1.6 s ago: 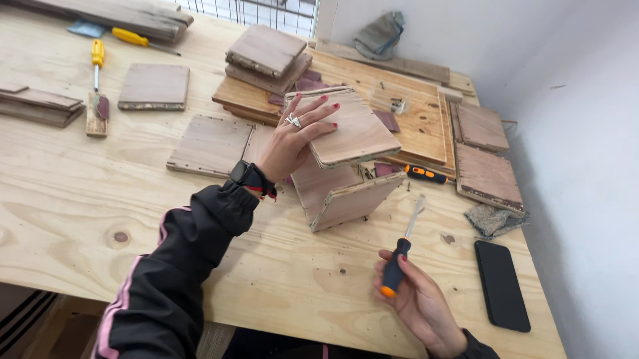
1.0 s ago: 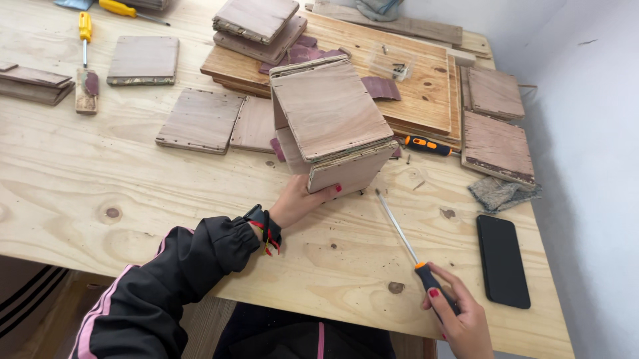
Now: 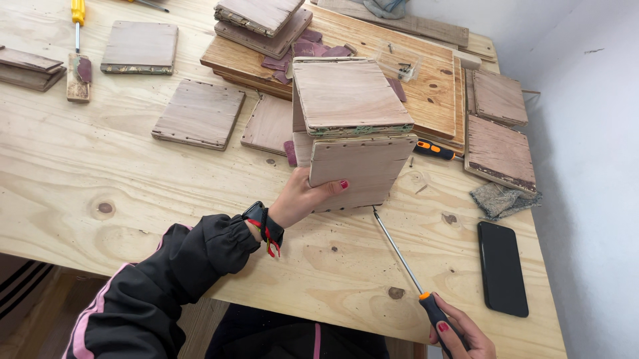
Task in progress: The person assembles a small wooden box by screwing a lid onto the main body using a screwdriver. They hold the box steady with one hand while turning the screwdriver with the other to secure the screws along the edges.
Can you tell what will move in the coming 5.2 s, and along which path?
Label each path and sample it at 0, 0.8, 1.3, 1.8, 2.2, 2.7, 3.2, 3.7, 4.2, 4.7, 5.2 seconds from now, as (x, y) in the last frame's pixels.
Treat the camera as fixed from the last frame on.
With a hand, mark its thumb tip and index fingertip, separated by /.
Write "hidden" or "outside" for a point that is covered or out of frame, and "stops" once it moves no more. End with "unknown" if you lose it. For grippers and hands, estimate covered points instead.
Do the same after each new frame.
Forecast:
small plywood box: (350, 133) (350, 135) (349, 138) (349, 138) (340, 135) (341, 132) (344, 139) (345, 138) (338, 134) stops
black and orange screwdriver: (424, 296) (420, 299) (412, 306) (415, 304) (413, 305) (410, 309) (424, 307) (417, 311) (425, 307) (429, 308) (435, 306)
left hand: (345, 185)/(343, 186) (342, 189)/(337, 191) (343, 194)/(338, 195) (343, 195)/(340, 192) (336, 190)/(338, 184) (336, 187)/(338, 176) (341, 195)/(334, 200) (342, 196)/(335, 199) (337, 191)/(337, 177) stops
right hand: (441, 322)/(436, 297) (445, 323)/(436, 328) (432, 335)/(419, 309) (418, 341)/(426, 316) (437, 332)/(416, 311) (414, 340)/(420, 320) (422, 339)/(439, 318) (437, 340)/(423, 313) (454, 331)/(442, 315) (448, 335)/(457, 311) (435, 336)/(474, 316)

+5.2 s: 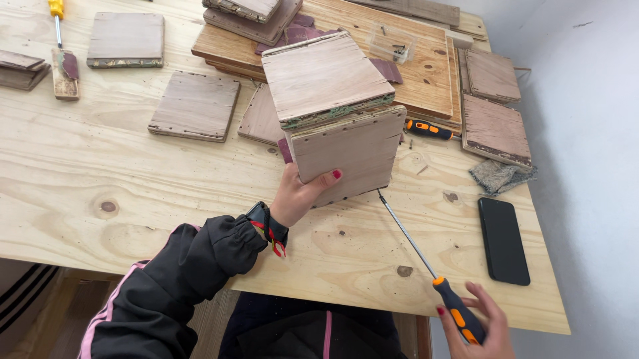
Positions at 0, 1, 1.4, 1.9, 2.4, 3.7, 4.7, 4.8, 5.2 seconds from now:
small plywood box: (333, 118) (341, 125) (335, 119) (335, 123) (337, 124) stops
black and orange screwdriver: (438, 281) (411, 184) (424, 183) (405, 215) (442, 166) (392, 287) (393, 288) (391, 287) (398, 280)
small dark screw: (379, 191) (378, 200) (381, 197) (386, 207) hidden hidden hidden hidden hidden
left hand: (337, 174)/(336, 160) (344, 179)/(343, 182) (342, 173)/(340, 177) (340, 178)/(338, 182) (341, 179)/(333, 187) (347, 187)/(328, 199) (349, 189)/(335, 197) (348, 189)/(341, 194) (345, 185)/(335, 194)
right hand: (440, 309)/(476, 287) (383, 203)/(399, 209) (389, 195)/(398, 199) (380, 213)/(398, 221) (442, 187)/(436, 189) (415, 305)/(393, 308) (420, 317)/(401, 287) (412, 322)/(405, 292) (422, 318)/(439, 299)

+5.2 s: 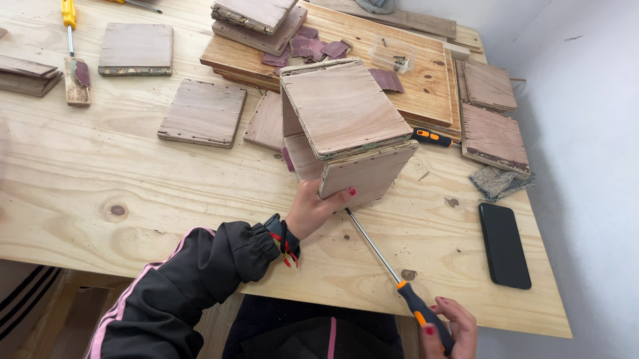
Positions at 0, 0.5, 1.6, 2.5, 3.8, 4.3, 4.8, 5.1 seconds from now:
black and orange screwdriver: (402, 285) (407, 279) (408, 301) (405, 289) (397, 286) (405, 291) (400, 291) (398, 290)
right hand: (427, 323)/(443, 304) (440, 331)/(448, 317) (430, 336)/(429, 314) (420, 323)/(421, 318) (409, 327)/(419, 302) (417, 328)/(429, 309) (410, 327)/(409, 326) (431, 338)/(430, 325)

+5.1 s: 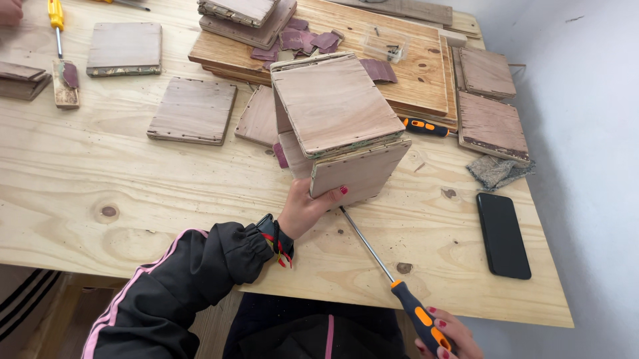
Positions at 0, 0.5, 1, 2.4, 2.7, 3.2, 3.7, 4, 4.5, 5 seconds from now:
black and orange screwdriver: (396, 284) (403, 276) (408, 273) (417, 283) (443, 306) (347, 253) (341, 260) (343, 258) stops
left hand: (344, 191)/(333, 201) (344, 192)/(330, 202) (345, 192)/(324, 203) (352, 199)/(345, 202) (351, 197)/(345, 200) (349, 193)/(346, 196) (348, 192)/(339, 202) stops
right hand: (430, 332)/(429, 319) (441, 348)/(457, 296) (437, 321)/(435, 311) (443, 322)/(429, 286) (402, 299)/(420, 309) (346, 219)/(355, 220) (344, 226)/(349, 223) (344, 225)/(350, 223) (339, 217)/(350, 220) (336, 219)/(348, 220)

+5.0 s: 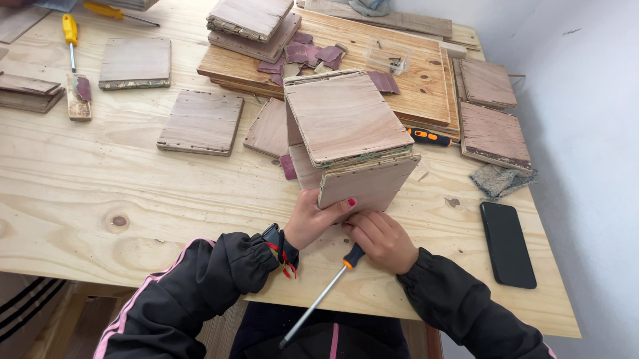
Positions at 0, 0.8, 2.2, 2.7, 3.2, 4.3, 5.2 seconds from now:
black and orange screwdriver: (346, 264) (341, 255) (348, 248) (340, 271) (449, 218) (401, 320) (379, 302)
small dark screw: hidden hidden (350, 220) (348, 221) (420, 180) hidden hidden
left hand: (352, 203)/(342, 214) (351, 202)/(349, 206) (348, 201)/(347, 202) (349, 197)/(348, 197) (350, 199)/(349, 199) (354, 201)/(357, 188) (355, 203)/(363, 189)
right hand: (341, 229)/(352, 230) (346, 229)/(354, 229) (348, 226)/(361, 230) (345, 239)/(352, 240) (422, 182)/(430, 204) (406, 344)/(405, 306) (389, 325)/(384, 294)

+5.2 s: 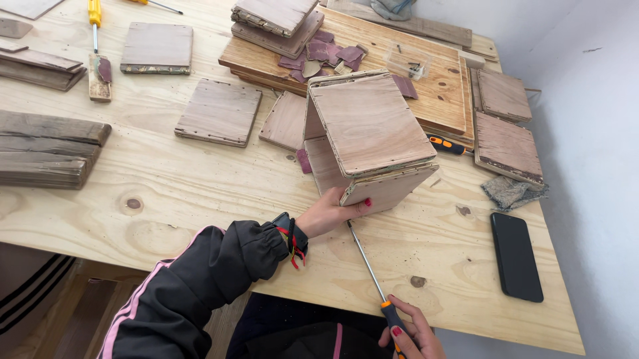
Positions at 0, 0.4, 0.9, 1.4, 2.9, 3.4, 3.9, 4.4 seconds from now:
black and orange screwdriver: (385, 304) (388, 303) (389, 303) (389, 305) (404, 301) (399, 294) (401, 294) (403, 291)
left hand: (371, 204)/(379, 191) (369, 201)/(373, 196) (369, 199)/(369, 197) (370, 199)/(371, 196) (366, 194)/(365, 201) (364, 193)/(363, 198) (365, 193)/(367, 195) (364, 192)/(366, 192)
right hand: (395, 328)/(390, 296) (397, 327)/(392, 295) (398, 327)/(393, 297) (397, 328)/(392, 298) (438, 341)/(454, 333) (420, 330)/(442, 304) (428, 330)/(441, 304) (434, 352)/(440, 335)

